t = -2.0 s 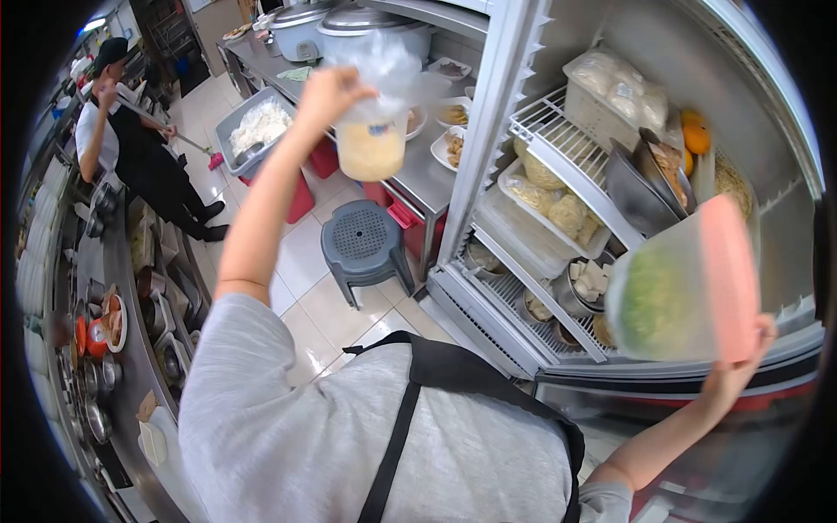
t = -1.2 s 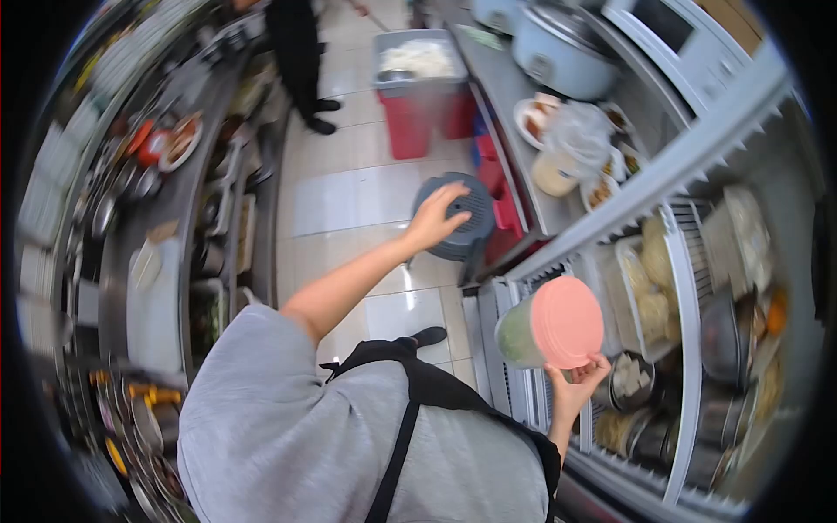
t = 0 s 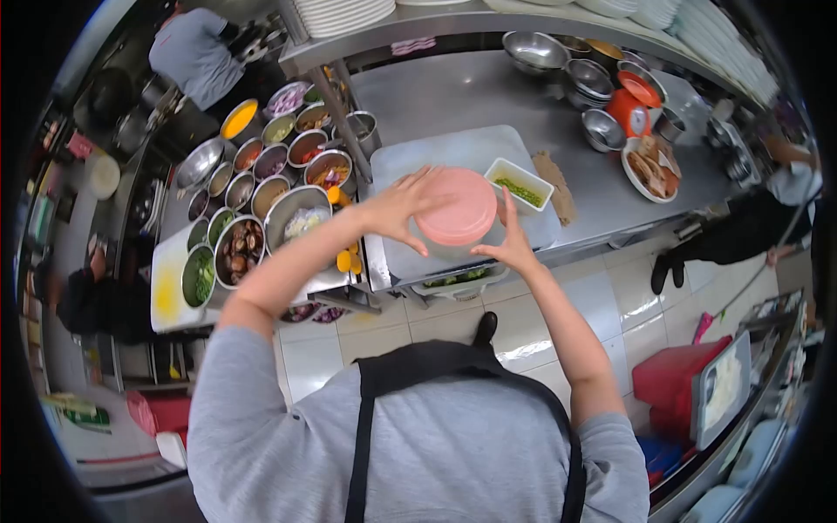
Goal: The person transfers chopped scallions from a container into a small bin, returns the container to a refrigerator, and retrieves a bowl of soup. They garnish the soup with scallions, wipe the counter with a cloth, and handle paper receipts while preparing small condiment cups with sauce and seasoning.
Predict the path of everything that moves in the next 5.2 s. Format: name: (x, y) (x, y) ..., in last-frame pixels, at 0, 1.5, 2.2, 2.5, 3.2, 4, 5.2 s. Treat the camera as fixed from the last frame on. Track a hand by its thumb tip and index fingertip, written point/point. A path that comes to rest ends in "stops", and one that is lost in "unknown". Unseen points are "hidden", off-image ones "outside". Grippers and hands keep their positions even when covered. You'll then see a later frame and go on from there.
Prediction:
translucent round scallion container: (452, 216) (450, 183) (481, 118) (502, 123) (523, 128) (523, 122) (517, 116)
pink round lid: (455, 205) (408, 169) stops
left hand: (423, 253)/(455, 194) (440, 193)/(427, 193) (462, 136)/(451, 111) (496, 142)/(481, 128) (494, 136)/(488, 101) (495, 139)/(496, 103) (487, 138)/(494, 102)
right hand: (471, 244)/(501, 188) (489, 180)/(482, 162) (531, 167)/(533, 158) (530, 132)/(529, 124) (512, 128)/(510, 106) (508, 122)/(506, 123) (504, 127)/(497, 110)

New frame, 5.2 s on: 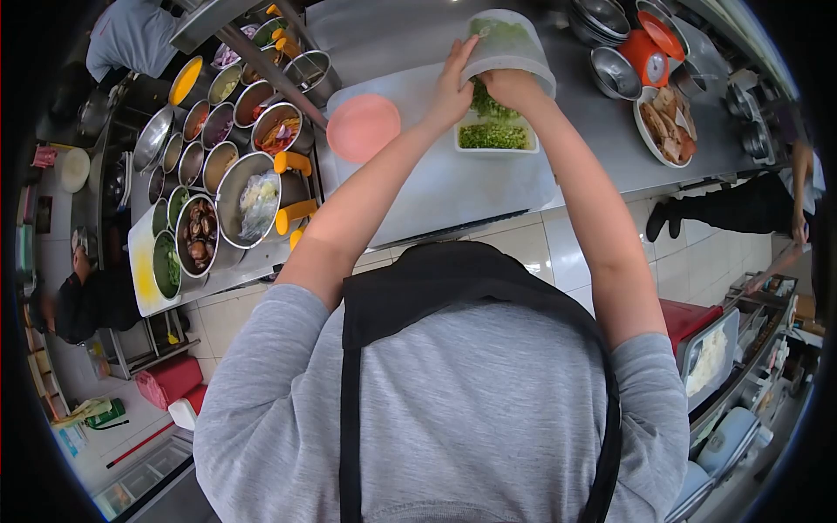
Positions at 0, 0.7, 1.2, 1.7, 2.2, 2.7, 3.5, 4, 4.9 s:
translucent round scallion container: (507, 55) hidden hidden (507, 66) (518, 61) (515, 64) (464, 41) (459, 51) (453, 42)
right hand: (490, 65)/(481, 42) (502, 86)/(486, 70) (512, 111)/(492, 105) (513, 142)/(490, 134) (513, 64)/(502, 41) (517, 104)/(499, 90) (511, 27)/(488, 10) (468, 39)/(455, 35) (505, 40)/(506, 30)

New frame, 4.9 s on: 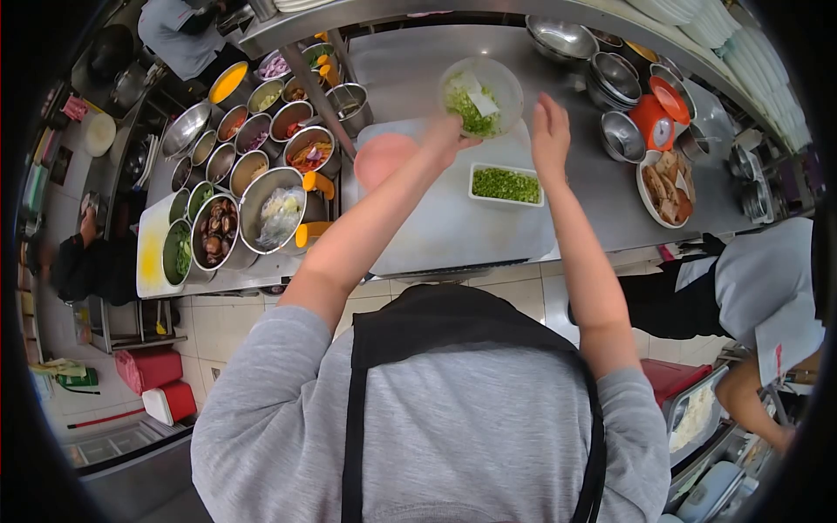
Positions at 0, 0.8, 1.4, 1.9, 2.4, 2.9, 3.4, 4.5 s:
translucent round scallion container: (480, 98) (504, 92) (394, 112) (360, 226) (390, 211) (387, 212) (384, 187) outside
pink round lid: (382, 160) (382, 160) (382, 160) (380, 144) (378, 180) (374, 186) (451, 148) outside
left hand: (466, 116)/(468, 101) (488, 121)/(465, 87) (371, 135)/(382, 127) (336, 253)/(334, 229) (325, 175)/(336, 173) (334, 177)/(330, 172) (341, 162)/(398, 147) outside
right hand: (524, 103)/(527, 93) (520, 145)/(502, 139) (505, 166)/(496, 161) (398, 146)/(390, 134) (399, 140)/(396, 150) (392, 144)/(397, 150) (482, 112)/(468, 114) unknown

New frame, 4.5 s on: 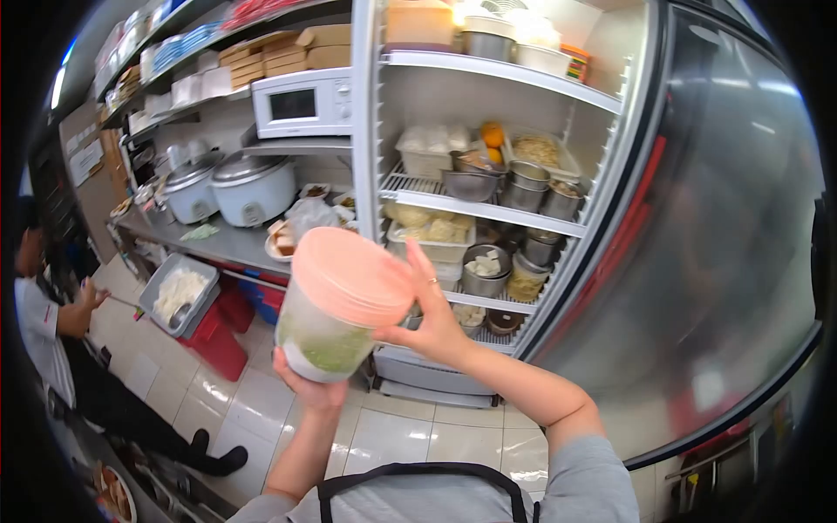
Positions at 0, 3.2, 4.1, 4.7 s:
translucent round scallion container: (327, 329) hidden (575, 46) (575, 46)
pink round lid: (354, 275) hidden (588, 27) (588, 27)
plastic-covered tub of yellow liquid: (311, 218) (311, 218) (329, 230) (347, 226)
left hand: (272, 347)/(299, 309) (412, 63)/(407, 56) (327, 240)/(315, 216) (334, 225)/(326, 223)
right hand: (377, 322)/(392, 257) (600, 165)/(598, 161) (601, 278)/(608, 262) (458, 248)/(461, 233)

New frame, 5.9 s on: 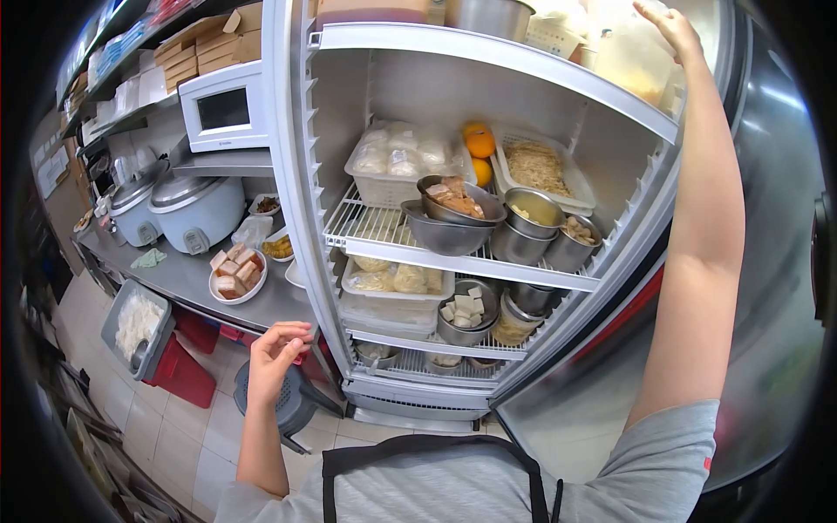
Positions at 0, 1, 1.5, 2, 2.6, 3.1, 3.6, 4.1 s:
left hand: (302, 339)/(305, 330) (350, 420)/(352, 419) (295, 475)/(300, 471) (251, 473)/(250, 476) (186, 497)/(187, 499) (156, 502)/(157, 505) unknown
right hand: (641, 1)/outside (672, 387)/(697, 378) (568, 434)/(586, 421) (394, 447)/(407, 439) (287, 428)/(298, 427) (212, 388)/(222, 389) (171, 386)/(179, 387) (143, 370)/(151, 374)

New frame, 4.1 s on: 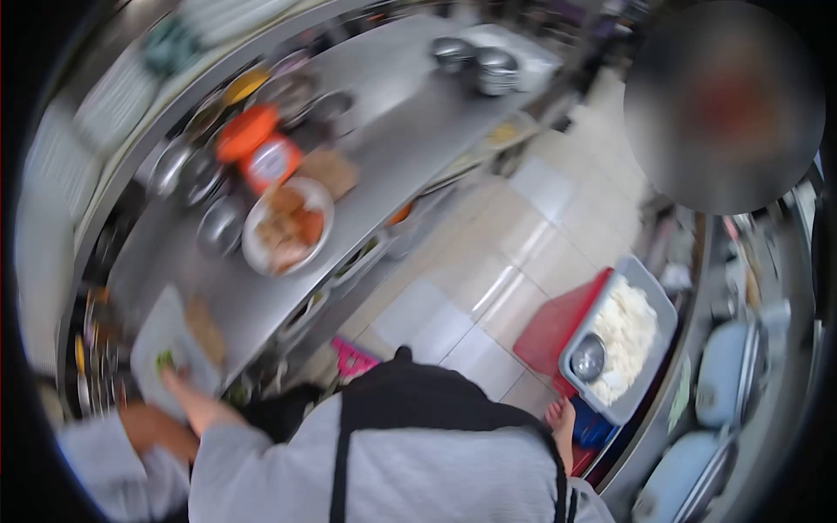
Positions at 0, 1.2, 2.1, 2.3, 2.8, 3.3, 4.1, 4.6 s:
small white rectangular bin: (170, 362) (542, 107) (662, 151) (671, 147) (706, 166) (718, 177) (751, 231) (750, 252)
left hand: (164, 354)/(166, 353) (536, 100)/(538, 101) (662, 138)/(660, 141) (669, 136)/(667, 137) (706, 155)/(705, 159) (727, 164)/(728, 165) (736, 176)/(737, 178) (734, 174)/(735, 176)
right hand: (566, 394)/(559, 395) (624, 194)/(621, 193) (676, 157)/(674, 159) (677, 149)/(677, 152) (709, 168)/(710, 170) (722, 179)/(722, 181) (752, 231)/(751, 234) (754, 255)/(752, 258)

